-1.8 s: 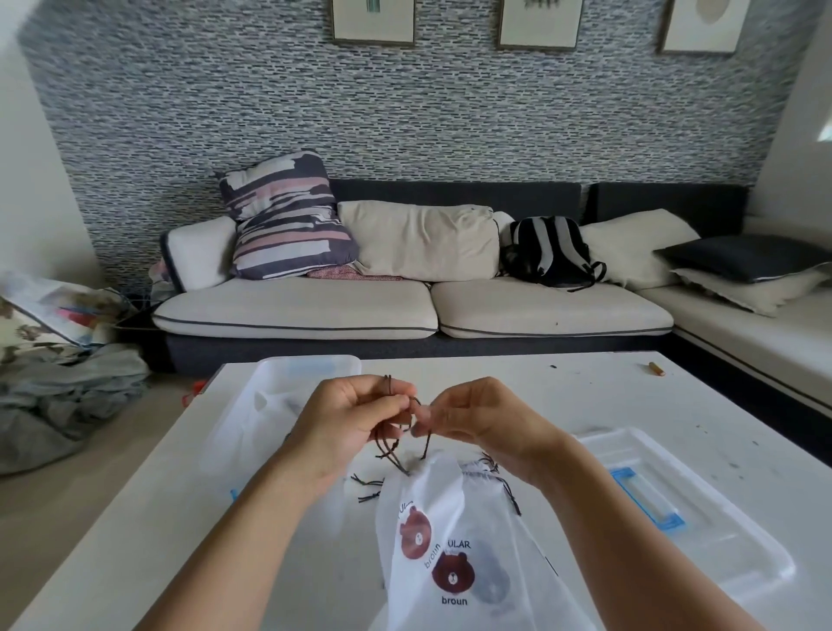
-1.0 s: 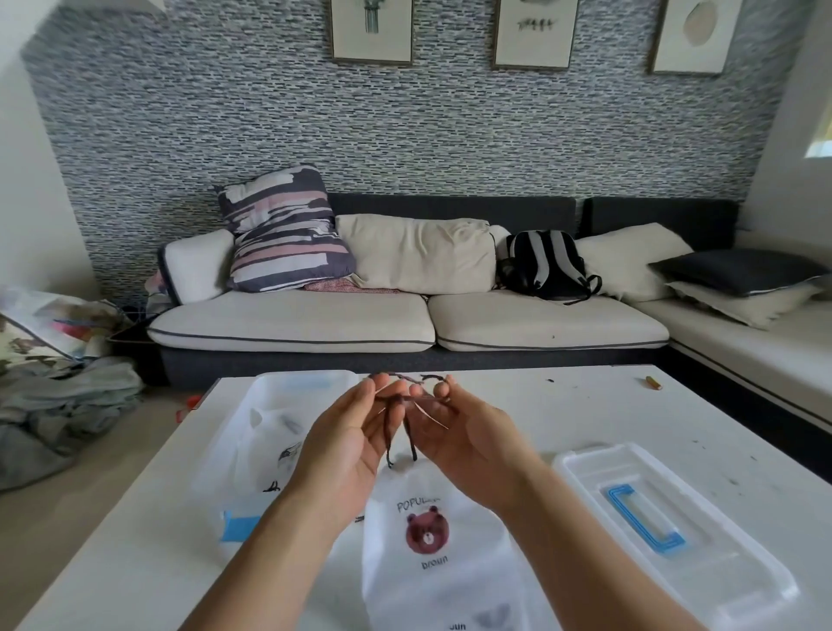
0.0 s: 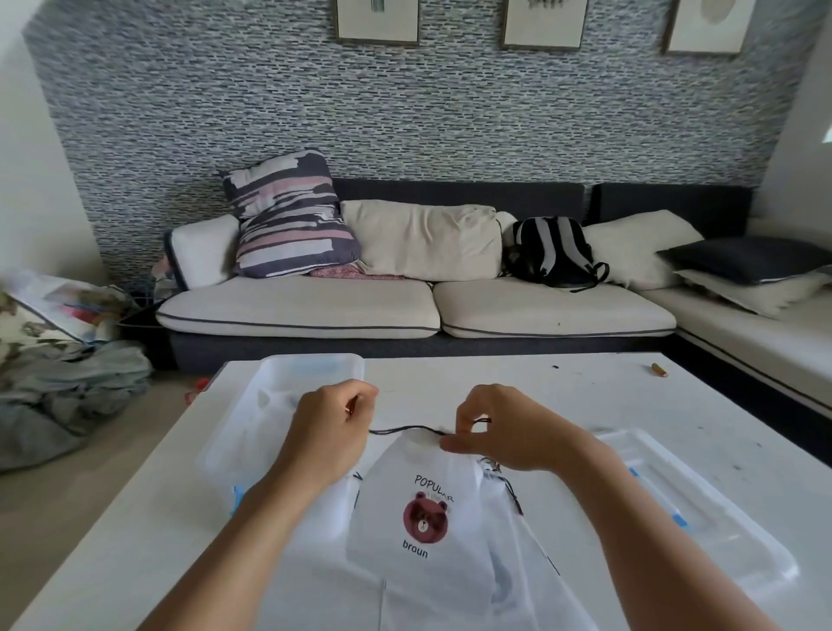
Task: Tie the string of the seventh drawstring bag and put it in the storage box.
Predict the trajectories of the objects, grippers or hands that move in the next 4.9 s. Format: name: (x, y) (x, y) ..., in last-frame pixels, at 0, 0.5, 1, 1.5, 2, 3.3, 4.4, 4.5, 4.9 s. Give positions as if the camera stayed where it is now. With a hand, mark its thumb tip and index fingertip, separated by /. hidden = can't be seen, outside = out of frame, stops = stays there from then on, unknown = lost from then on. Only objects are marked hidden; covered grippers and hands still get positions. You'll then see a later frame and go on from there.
white drawstring bag with brown bear print: (421, 518) (450, 507) (420, 530) (428, 504) (434, 530) (452, 538) (434, 539) (452, 542) (460, 516)
left hand: (370, 393)/(383, 401) (424, 435)/(400, 446) (411, 385)/(416, 420) (410, 393)/(437, 415) (420, 397)/(428, 436) (424, 404)/(437, 400) (439, 408)/(450, 435) (420, 396)/(444, 421) (385, 375)/(422, 400)
right hand: (438, 441)/(465, 444) (439, 410)/(457, 427) (429, 411)/(444, 428) (435, 393)/(447, 420) (428, 406)/(430, 416) (447, 370)/(450, 382) (428, 392)/(413, 386) (430, 377)/(425, 372) (436, 393)/(433, 396)

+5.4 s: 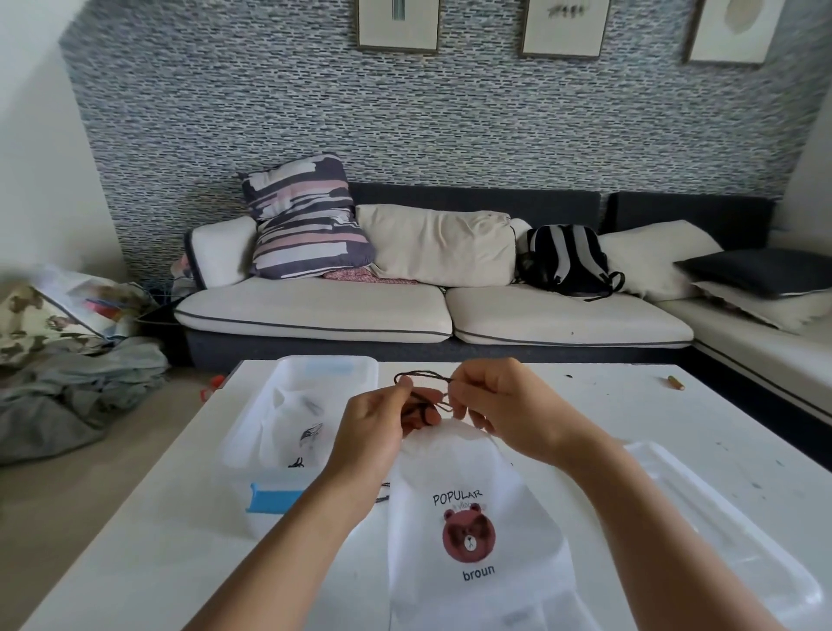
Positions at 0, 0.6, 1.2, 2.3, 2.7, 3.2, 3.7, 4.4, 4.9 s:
white drawstring bag with brown bear print: (471, 527) (460, 540) (465, 513) (461, 539) (456, 544) (451, 526) (420, 521) (389, 531) (398, 541)
left hand: (407, 378)/(443, 404) (444, 386)/(449, 429) (426, 392)/(444, 404) (424, 383)/(436, 392) (429, 388)/(439, 406) (417, 384)/(425, 391) (422, 382)/(413, 358) (433, 398)/(433, 387) (434, 404)/(436, 393)
right hand: (455, 389)/(459, 413) (454, 404)/(442, 425) (453, 400)/(455, 420) (461, 378)/(450, 397) (444, 402)/(437, 399) (437, 393)/(423, 389) (428, 412)/(433, 407) (430, 417)/(437, 408) (431, 426)/(432, 426)

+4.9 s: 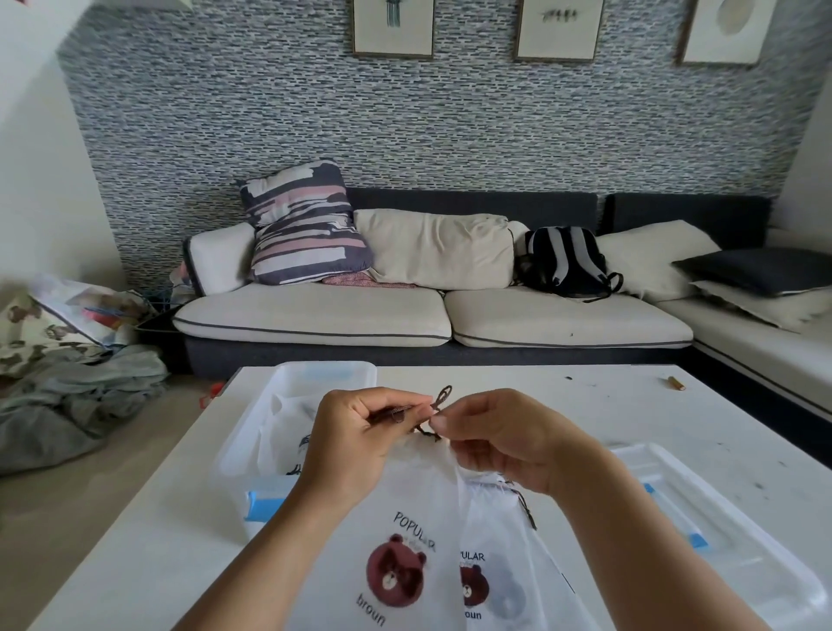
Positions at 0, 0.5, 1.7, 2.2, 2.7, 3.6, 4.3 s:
white drawstring bag with brown bear print: (395, 549) (399, 545) (399, 552) (414, 528) (422, 532) (408, 549) (448, 538)
left hand: (431, 409)/(433, 399) (432, 415)/(435, 414) (407, 400)/(417, 408) (416, 398)/(424, 399) (405, 390)/(411, 379) (410, 406)/(426, 391) (422, 407)/(425, 398)
right hand: (428, 432)/(429, 431) (440, 439)/(439, 443) (423, 417)/(415, 425) (413, 427)/(423, 411) (409, 410)/(408, 408) (424, 415)/(416, 430) (445, 384)/(430, 416)

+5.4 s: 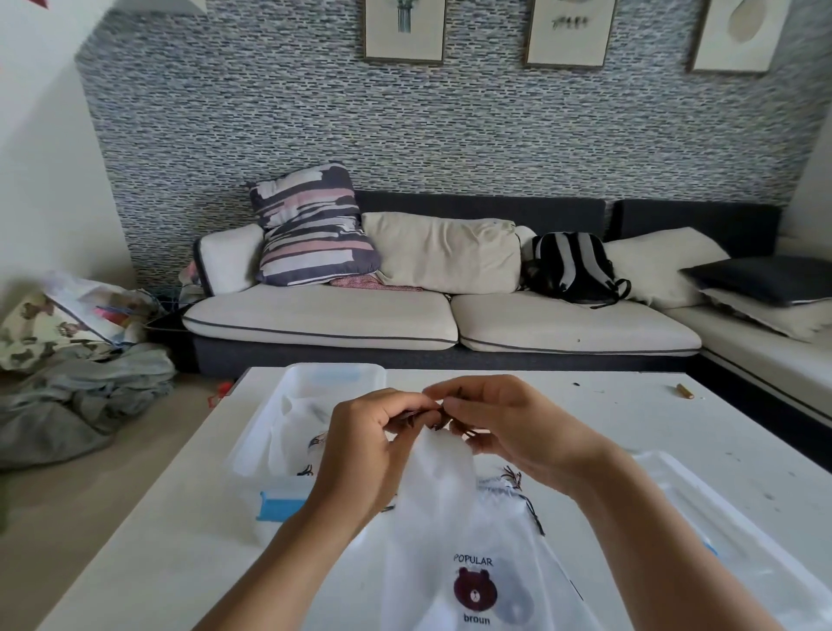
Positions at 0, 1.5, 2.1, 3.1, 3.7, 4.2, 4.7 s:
white drawstring bag with brown bear print: (429, 527) (398, 542) (396, 546) (415, 537) (399, 535) (407, 536) (385, 538)
left hand: (435, 419)/(445, 408) (426, 414)/(422, 367) (411, 397)/(418, 385) (419, 409)/(426, 411) (414, 410)/(411, 388) (422, 409)/(419, 397) (408, 412)/(400, 388)
right hand: (442, 404)/(422, 403) (441, 403)/(430, 415) (430, 397)/(417, 408) (430, 394)/(434, 419) (433, 404)/(435, 435) (439, 401)/(443, 430) (434, 406)/(431, 431)

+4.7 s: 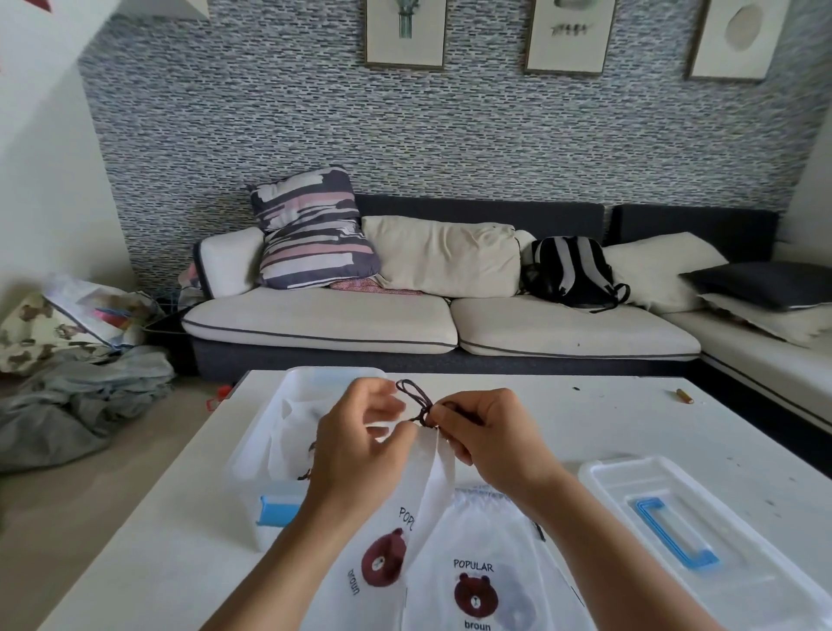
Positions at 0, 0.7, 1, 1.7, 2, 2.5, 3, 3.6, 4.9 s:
white drawstring bag with brown bear print: (387, 544) (399, 536) (407, 557) (468, 550) (445, 554) (449, 544) (426, 507) (404, 523) (313, 424)
left hand: (411, 417)/(403, 392) (423, 422)/(431, 398) (409, 424)/(421, 414) (424, 408)/(449, 430) (439, 416)/(439, 438) (428, 429)/(431, 440) (401, 435)/(414, 424) (373, 435)/(385, 435) (275, 394)/(286, 421)
right hand: (436, 411)/(433, 437) (434, 410)/(433, 438) (431, 420)/(435, 444) (435, 406)/(426, 427) (440, 413)/(438, 434) (435, 417)/(439, 437) (435, 418)/(442, 438) (453, 416)/(452, 428) (342, 394)/(348, 385)

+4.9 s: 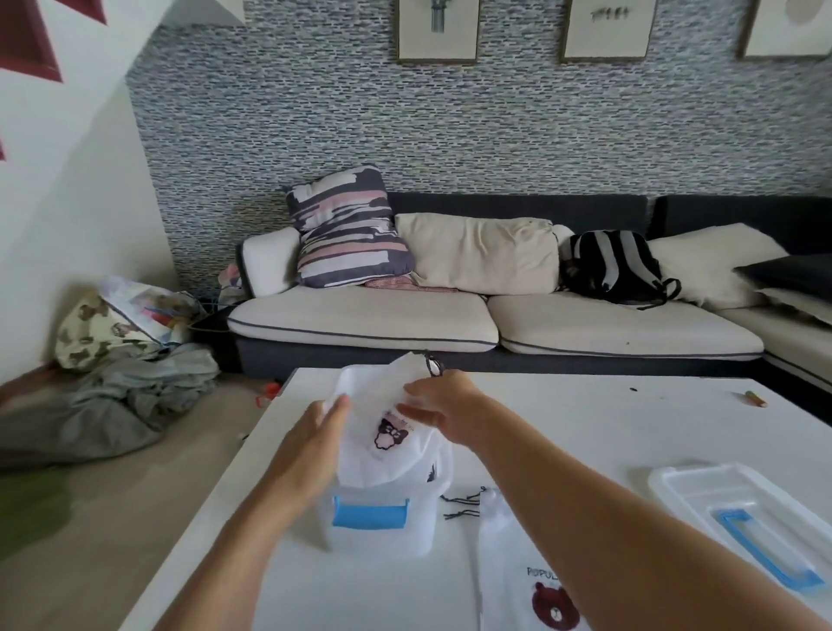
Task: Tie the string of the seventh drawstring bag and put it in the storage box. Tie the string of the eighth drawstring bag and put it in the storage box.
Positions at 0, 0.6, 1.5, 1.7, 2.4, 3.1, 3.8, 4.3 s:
white drawstring bag with brown bear print: (387, 427) (386, 444) (387, 440) (387, 440) (387, 440) (387, 440) (387, 440) hidden
white drawstring bag with brown bear print: (539, 585) (539, 585) (539, 585) (544, 592) (530, 566) (550, 499) (526, 536) (509, 482)
white drawstring bag with dark print: hidden hidden outside outside outside (564, 625) stops
left hand: (346, 395)/(353, 423) (366, 455)/(349, 482) (516, 543)/(490, 522) (521, 616)/(459, 571) (496, 537)/(477, 515) (484, 390)/(486, 415) (438, 378)/(448, 429) (391, 384)/(411, 403)
right hand: (405, 396)/(408, 386) (378, 482)/(388, 465) (556, 582)/(565, 482) (556, 556)/(575, 518) (603, 511)/(611, 522) (575, 399)/(574, 417) (580, 402)/(584, 431) (622, 399)/(613, 417)

